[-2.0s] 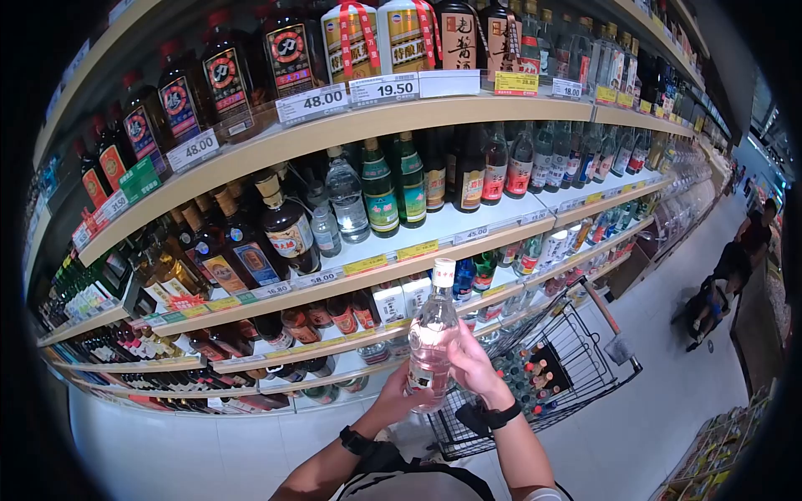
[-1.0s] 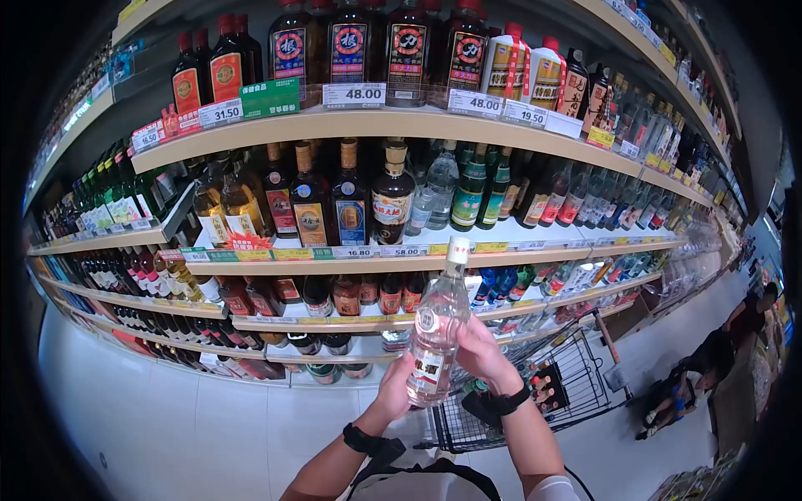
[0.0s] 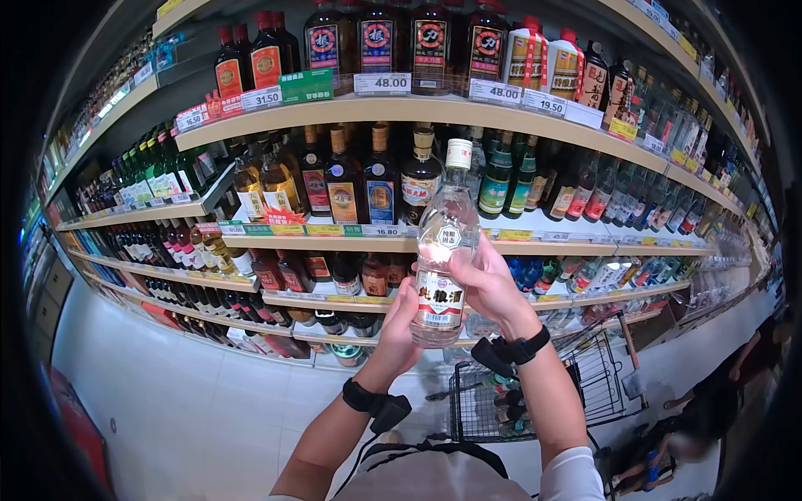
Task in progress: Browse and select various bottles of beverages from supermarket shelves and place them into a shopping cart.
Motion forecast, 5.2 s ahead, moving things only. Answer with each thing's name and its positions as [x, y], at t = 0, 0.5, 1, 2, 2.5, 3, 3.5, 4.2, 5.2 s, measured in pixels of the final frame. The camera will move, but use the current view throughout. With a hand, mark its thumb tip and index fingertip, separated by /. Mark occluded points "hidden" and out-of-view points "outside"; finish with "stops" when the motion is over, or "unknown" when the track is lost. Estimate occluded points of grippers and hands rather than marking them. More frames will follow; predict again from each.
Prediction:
clear liquor bottle with white cap: [445, 248] [430, 250] [421, 245] [406, 256] [411, 261] [407, 263] [424, 277] [446, 295] [452, 286]
left hand: [406, 283]/[435, 275] [384, 281]/[421, 276] [377, 275]/[413, 269] [369, 282]/[416, 284] [375, 289]/[395, 285] [373, 292]/[397, 285] [383, 301]/[411, 299] [410, 320]/[425, 324] [411, 305]/[438, 304]
right hand: [448, 256]/[449, 214] [441, 241]/[428, 219] [429, 236]/[419, 212] [403, 254]/[409, 214] [424, 254]/[410, 224] [432, 234]/[396, 231] [452, 227]/[418, 227] [473, 239]/[435, 243] [460, 264]/[451, 247]

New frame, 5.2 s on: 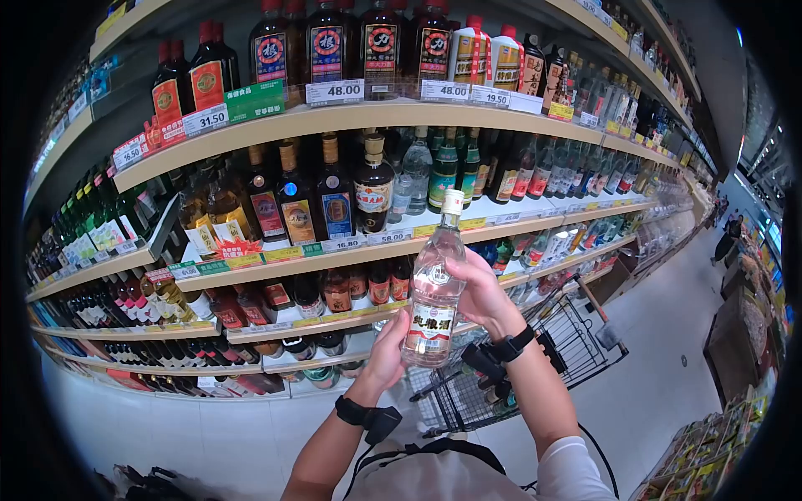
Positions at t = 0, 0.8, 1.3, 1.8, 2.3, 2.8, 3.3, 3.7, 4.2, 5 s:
clear liquor bottle with white cap: [437, 283] [474, 285] [507, 281] [526, 280] [548, 284] [568, 297] stops
left hand: [399, 310]/[422, 303] [449, 335]/[482, 307] [477, 292]/[495, 293] [494, 290]/[523, 297] [504, 289]/[553, 300] [545, 304]/[564, 309] [560, 303]/[567, 306] [558, 304]/[571, 310] [550, 307]/[566, 311] [544, 301]/[555, 307]
right hand: [448, 260]/[432, 245] [519, 259]/[486, 237] [519, 258]/[510, 234] [547, 255]/[532, 232] [566, 270]/[553, 238] [589, 277]/[568, 256] [592, 274]/[569, 259] [584, 272]/[565, 263] [594, 271]/[575, 258] [585, 285]/[584, 260]

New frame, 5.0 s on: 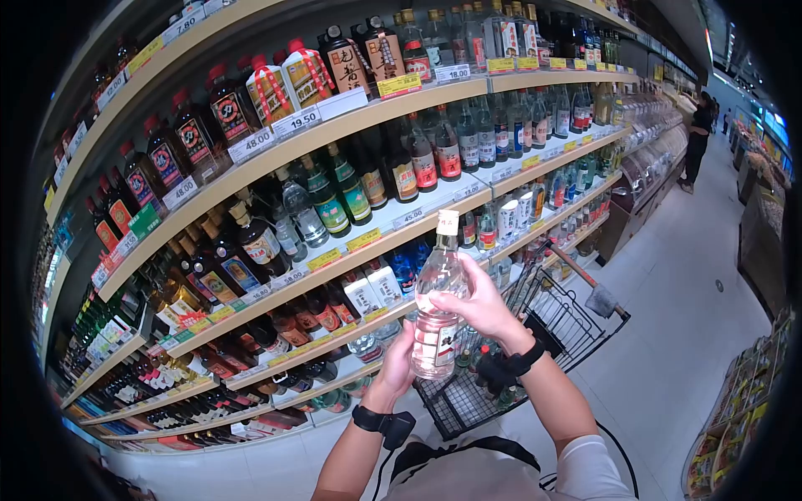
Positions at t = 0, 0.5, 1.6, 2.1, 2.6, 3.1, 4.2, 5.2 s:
clear liquor bottle with white cap: [439, 301] [435, 314] [444, 322] [441, 337] [442, 338] [444, 318] [444, 328] [454, 296]
left hand: [407, 318]/[440, 317] [401, 326]/[457, 336] [450, 359]/[439, 314] [449, 350]/[438, 310] [449, 359]/[440, 308] [469, 360]/[460, 313] [462, 339]/[436, 297] [464, 348]/[443, 308]
right hand: [432, 296]/[439, 259] [442, 289]/[436, 263] [430, 354]/[432, 302] [428, 365]/[426, 317] [430, 369]/[426, 320] [448, 350]/[437, 273] [436, 350]/[425, 310] [457, 284]/[452, 253]

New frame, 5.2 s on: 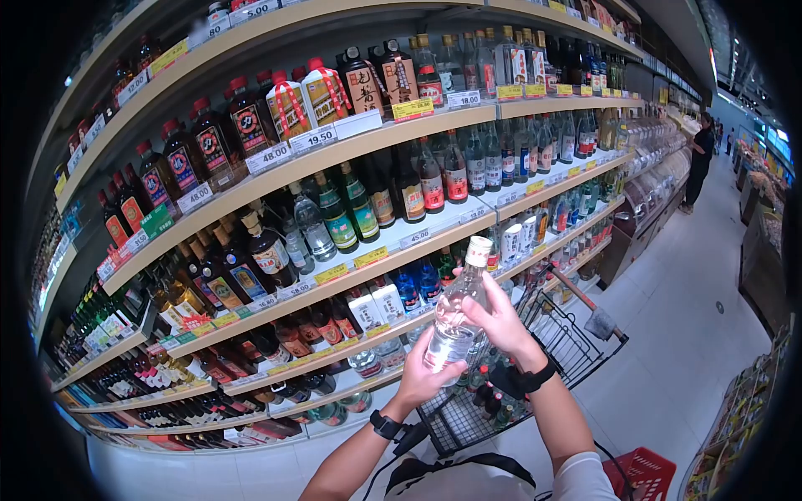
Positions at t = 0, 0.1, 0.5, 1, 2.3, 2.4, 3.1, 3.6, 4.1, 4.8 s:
clear liquor bottle with white cap: [457, 313] [453, 318] [451, 333] [456, 319] [450, 333] [449, 333] [423, 325] [379, 304] [347, 267] [318, 238]
left hand: [465, 363]/[446, 325] [455, 368]/[449, 333] [414, 373]/[474, 364] [425, 349]/[452, 343] [451, 382]/[452, 354] [457, 385]/[453, 358] [429, 369]/[418, 341] [375, 342]/[366, 316] [324, 296]/[310, 265] [315, 282]/[309, 272]
right hand: [461, 301]/[457, 272] [473, 292]/[458, 272] [466, 345]/[446, 283] [447, 310]/[461, 276] [458, 308]/[445, 290] [454, 310]/[442, 294] [409, 312]/[414, 293] [348, 291]/[358, 273] [302, 277]/[318, 242] [294, 238]/[305, 208]

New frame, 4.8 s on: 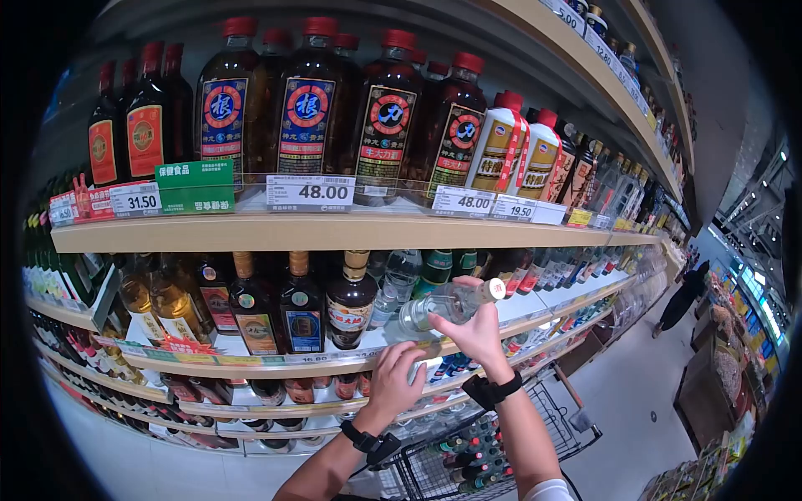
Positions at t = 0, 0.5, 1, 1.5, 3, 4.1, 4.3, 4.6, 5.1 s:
clear liquor bottle with white cap: [437, 312] [423, 299] [417, 293] [416, 298] stops
left hand: [424, 366]/[420, 353] [415, 366]/[413, 354] [414, 359]/[405, 332] [410, 356]/[394, 322] [393, 433]/[394, 425] [457, 490]/[455, 486] [455, 497]/[453, 493] [461, 485]/[458, 483] [441, 477]/[440, 474]
right hand: [434, 316]/[458, 281] [411, 303]/[436, 271] [408, 312]/[423, 279] [410, 316]/[434, 277] [483, 457]/[485, 457] outside outside stops

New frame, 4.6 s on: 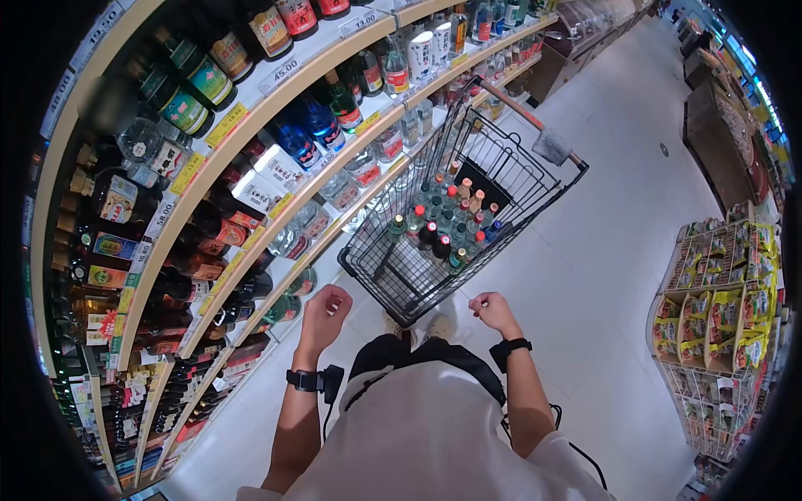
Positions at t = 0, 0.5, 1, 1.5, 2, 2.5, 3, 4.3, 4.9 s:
green bottle with gold cap: [396, 227] [396, 227] [396, 227] [396, 227] [396, 227] [396, 227] [396, 227] [399, 233] [403, 209]
left hand: [349, 300]/[346, 298] [337, 292]/[337, 287] [324, 294]/[330, 284] [336, 296]/[339, 289] [370, 296]/[371, 294] [340, 304]/[341, 302] [344, 334]/[344, 332] [329, 329]/[328, 327] [362, 267]/[358, 252]
right hand: [473, 302]/[473, 304] [473, 303]/[471, 302] [464, 278]/[465, 279] [440, 236]/[436, 236] [438, 231]/[436, 234] [419, 228]/[419, 223] [400, 229]/[399, 212] [399, 230]/[406, 225] [415, 191]/[432, 186]

